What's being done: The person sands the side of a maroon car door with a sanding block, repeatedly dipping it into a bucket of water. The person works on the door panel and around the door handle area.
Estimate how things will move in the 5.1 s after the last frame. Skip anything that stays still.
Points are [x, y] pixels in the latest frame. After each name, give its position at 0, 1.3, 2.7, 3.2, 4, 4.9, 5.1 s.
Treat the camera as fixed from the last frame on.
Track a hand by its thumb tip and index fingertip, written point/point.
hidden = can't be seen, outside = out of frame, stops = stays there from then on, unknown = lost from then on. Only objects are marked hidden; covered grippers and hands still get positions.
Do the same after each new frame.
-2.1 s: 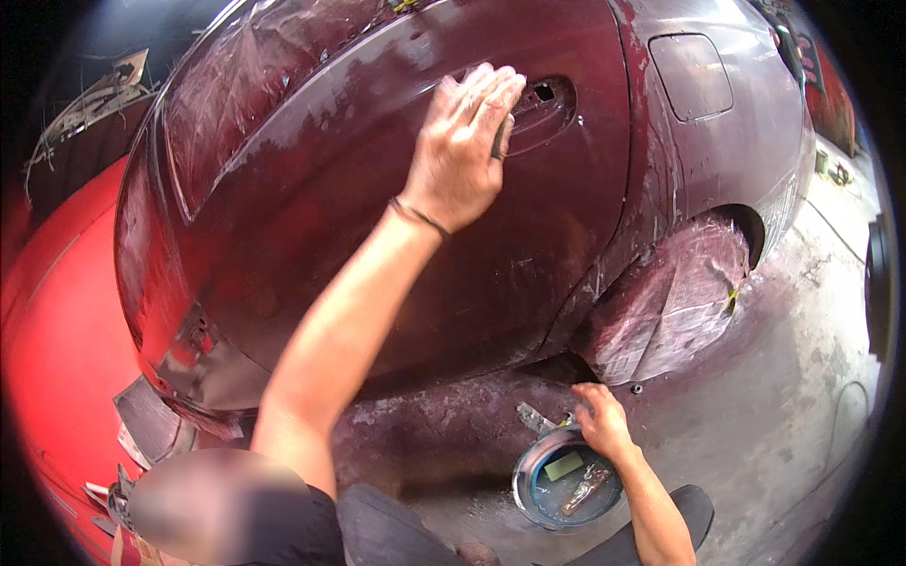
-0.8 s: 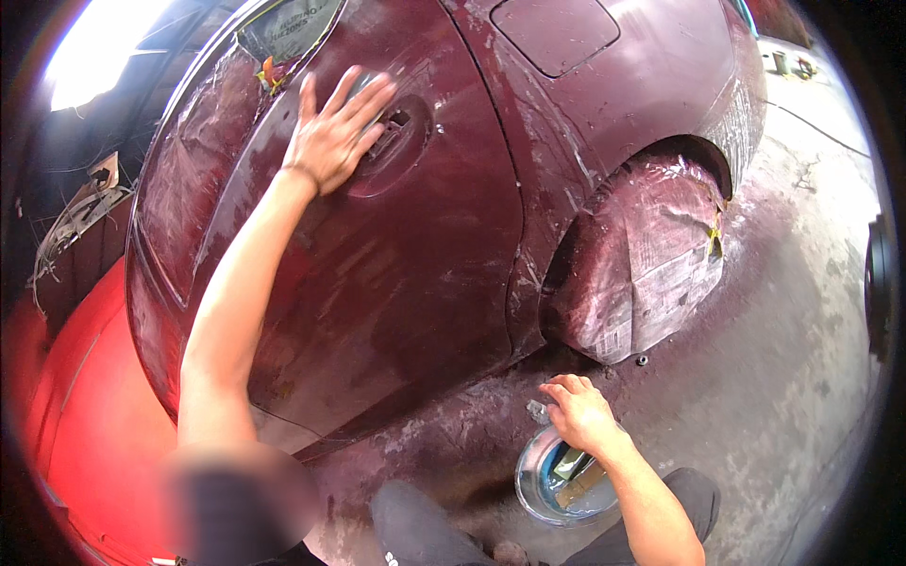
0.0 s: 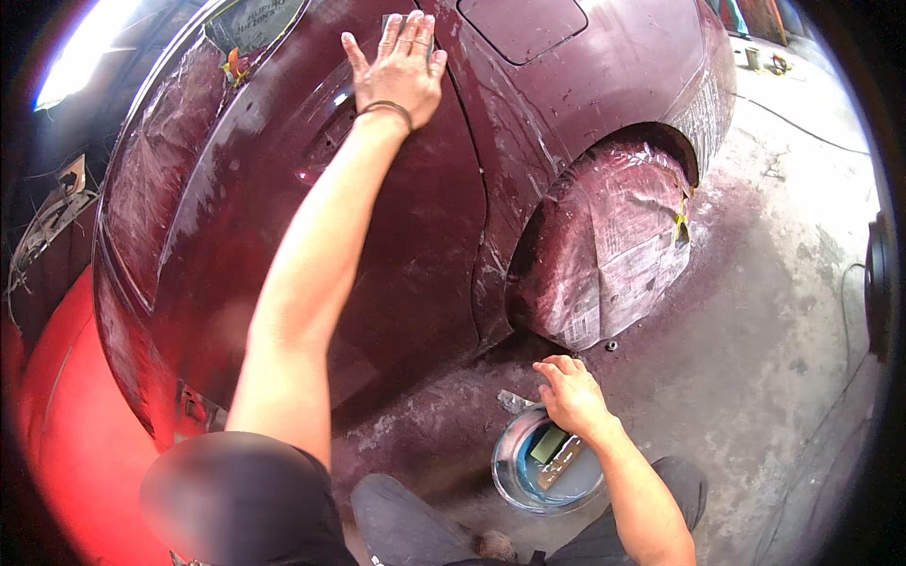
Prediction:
sanding block wrapped in sandpaper: [406, 38] [439, 112] [406, 225] [418, 273] [461, 246] [465, 191] [471, 173]
left hand: [437, 53]/[428, 15] [472, 146]/[463, 98] [416, 267]/[428, 228] [427, 306]/[439, 272] [483, 281]/[485, 241] [498, 225]/[492, 180] [496, 206]/[494, 163]
right hand: [545, 391]/[540, 366] [571, 389]/[566, 366] [559, 403]/[555, 381] [554, 433]/[564, 419] [546, 437]/[555, 421] [549, 436]/[558, 424] [558, 432]/[568, 421]

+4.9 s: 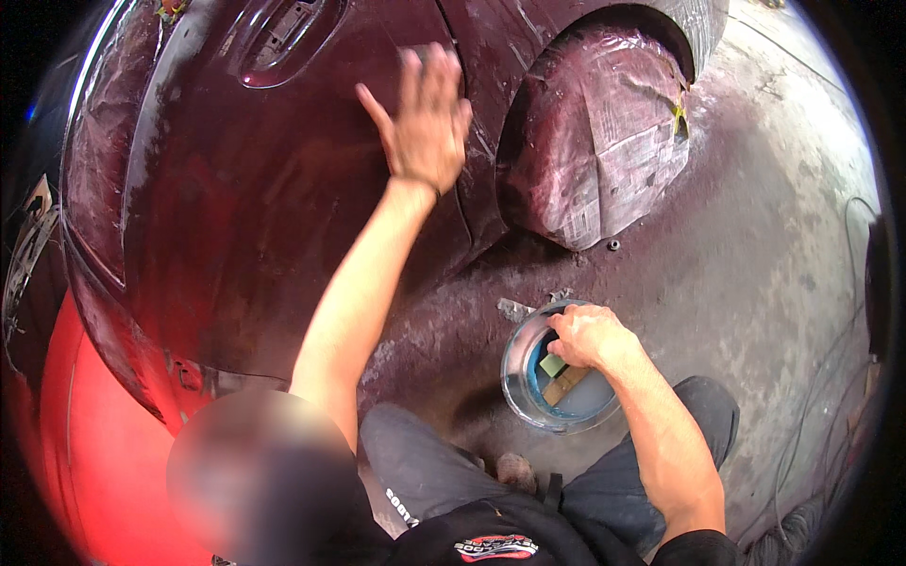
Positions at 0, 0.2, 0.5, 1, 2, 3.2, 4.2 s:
sanding block wrapped in sandpaper: [426, 71] [431, 52] [430, 104] [431, 79] [474, 155] hidden [273, 68]
left hand: [469, 105]/[456, 56] [464, 85]/[457, 39] [462, 133]/[460, 88] [455, 113]/[457, 67] [494, 186]/[492, 145] [553, 366]/[545, 336] [198, 216]/[178, 190]
right hand: [554, 343]/[562, 330] [563, 339]/[572, 325] [556, 342]/[561, 330] [568, 345]/[576, 330] [534, 297]/[532, 246] [645, 357]/[651, 344] [266, 96]/[274, 51]

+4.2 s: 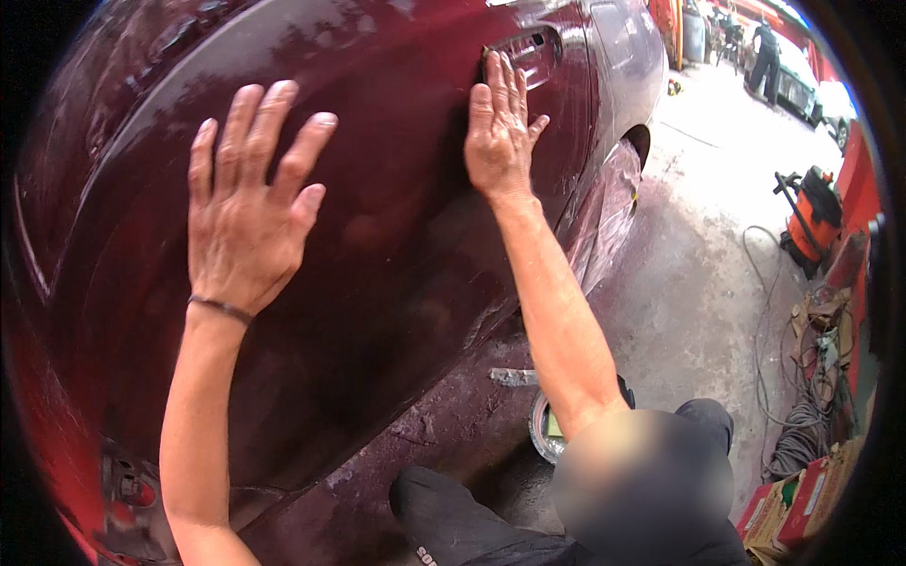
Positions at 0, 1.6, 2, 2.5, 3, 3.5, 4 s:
sanding block wrapped in sandpaper: [495, 74] [536, 202] [528, 233] [496, 219] [513, 178] [528, 185] [520, 206]
left hand: [300, 187]/[324, 118] [313, 214]/[325, 143] [306, 215]/[314, 145] [309, 218]/[317, 149] [313, 215]/[321, 145] [312, 214]/[331, 146] [312, 215]/[329, 149]
right hand: [477, 93]/[491, 59] [517, 219]/[537, 187] [503, 241]/[527, 209] [473, 235]/[497, 195] [485, 206]/[506, 167] [500, 206]/[525, 173] [490, 227]/[517, 193]

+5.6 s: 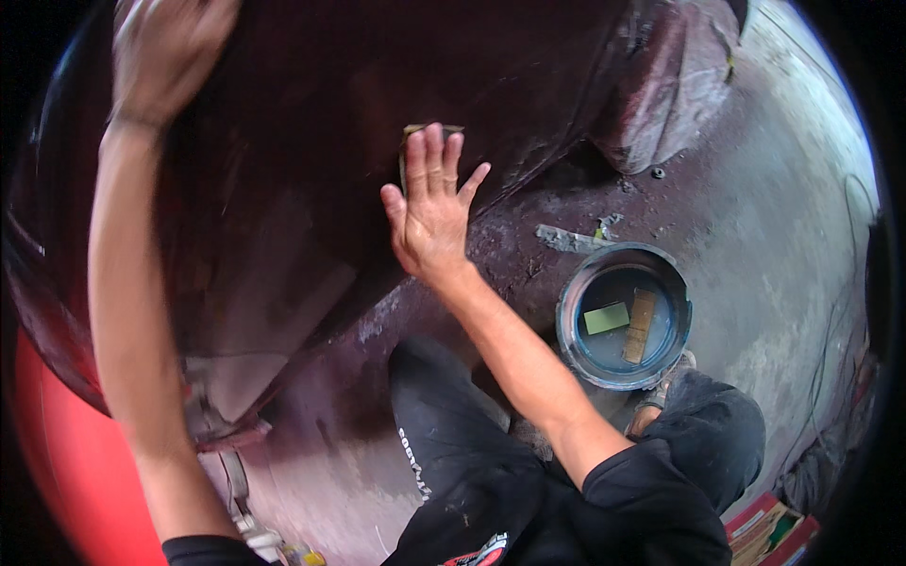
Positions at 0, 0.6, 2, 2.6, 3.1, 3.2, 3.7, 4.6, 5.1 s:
sanding block wrapped in sandpaper: [430, 154] [511, 78] outside outside outside outside outside outside outside
left hand: outside [179, 80]/[187, 15] [174, 87]/[181, 25] [176, 90]/[180, 24] [189, 79]/[198, 12] [189, 75]/[195, 13] [170, 75]/[163, 24] [185, 76]/[172, 18] [177, 80]/[171, 23]
right hand: [401, 169]/[436, 111] [460, 104]/[506, 64] [541, 17]/outside outside unknown

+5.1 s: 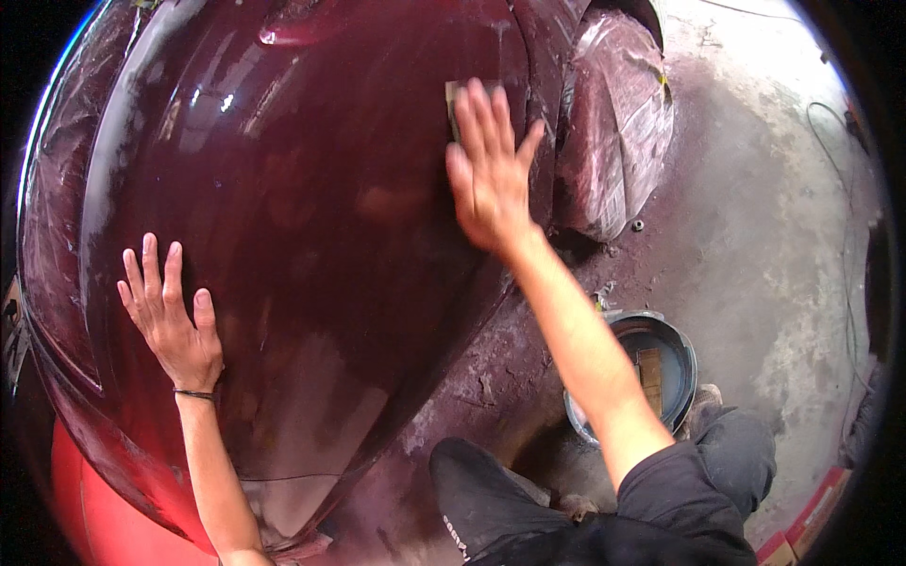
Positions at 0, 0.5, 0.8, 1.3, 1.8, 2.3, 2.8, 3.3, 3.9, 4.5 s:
sanding block wrapped in sandpaper: [473, 109] [503, 107] [497, 44] [407, 2] [339, 83] [245, 201] [183, 261] [244, 131] [392, 7] [435, 56]
left hand: [199, 284]/[178, 238] [196, 287]/[175, 241] [199, 287]/[175, 242] [208, 283]/[184, 238] [200, 280]/[182, 243] [180, 365]/[161, 339] [179, 363]/[163, 336] [180, 361]/[163, 334] [179, 364]/[161, 335] [173, 370]/[155, 339]
right hand: [460, 154]/[468, 100] [489, 133]/[487, 82] [481, 88]/[483, 36] [400, 60]/[404, 2] [344, 128]/[345, 61] [265, 228]/[226, 175] [212, 278]/[163, 244] [272, 178]/[242, 125] [373, 44]/outside [425, 73]/[430, 20]

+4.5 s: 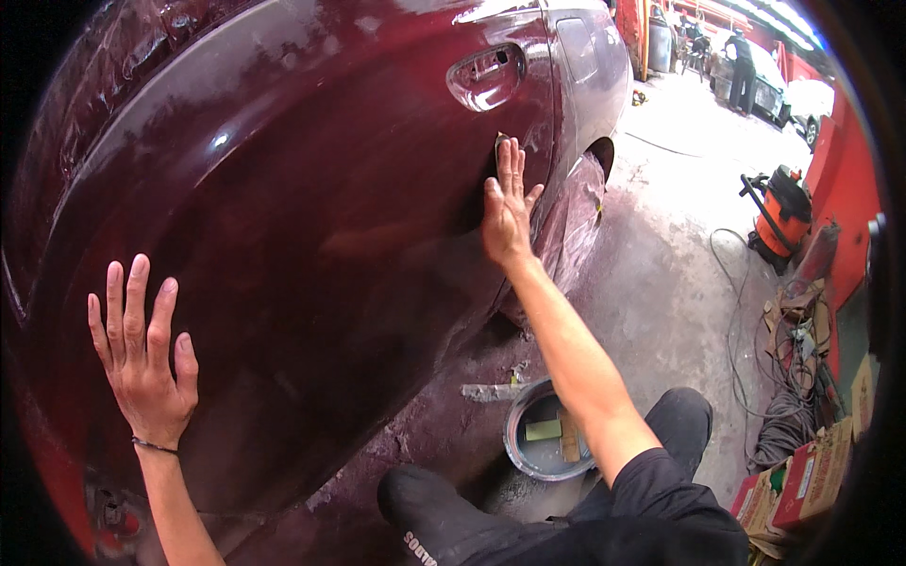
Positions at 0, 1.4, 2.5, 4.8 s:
sanding block wrapped in sandpaper: [507, 157] [545, 123] [569, 320] [482, 324]
left hand: [163, 331]/[170, 279] [170, 331]/[171, 278] [433, 533]/[386, 530] unknown
right hand: [497, 166]/[513, 130] [535, 136]/[545, 102] [569, 316]/[572, 315] [480, 339]/[495, 315]

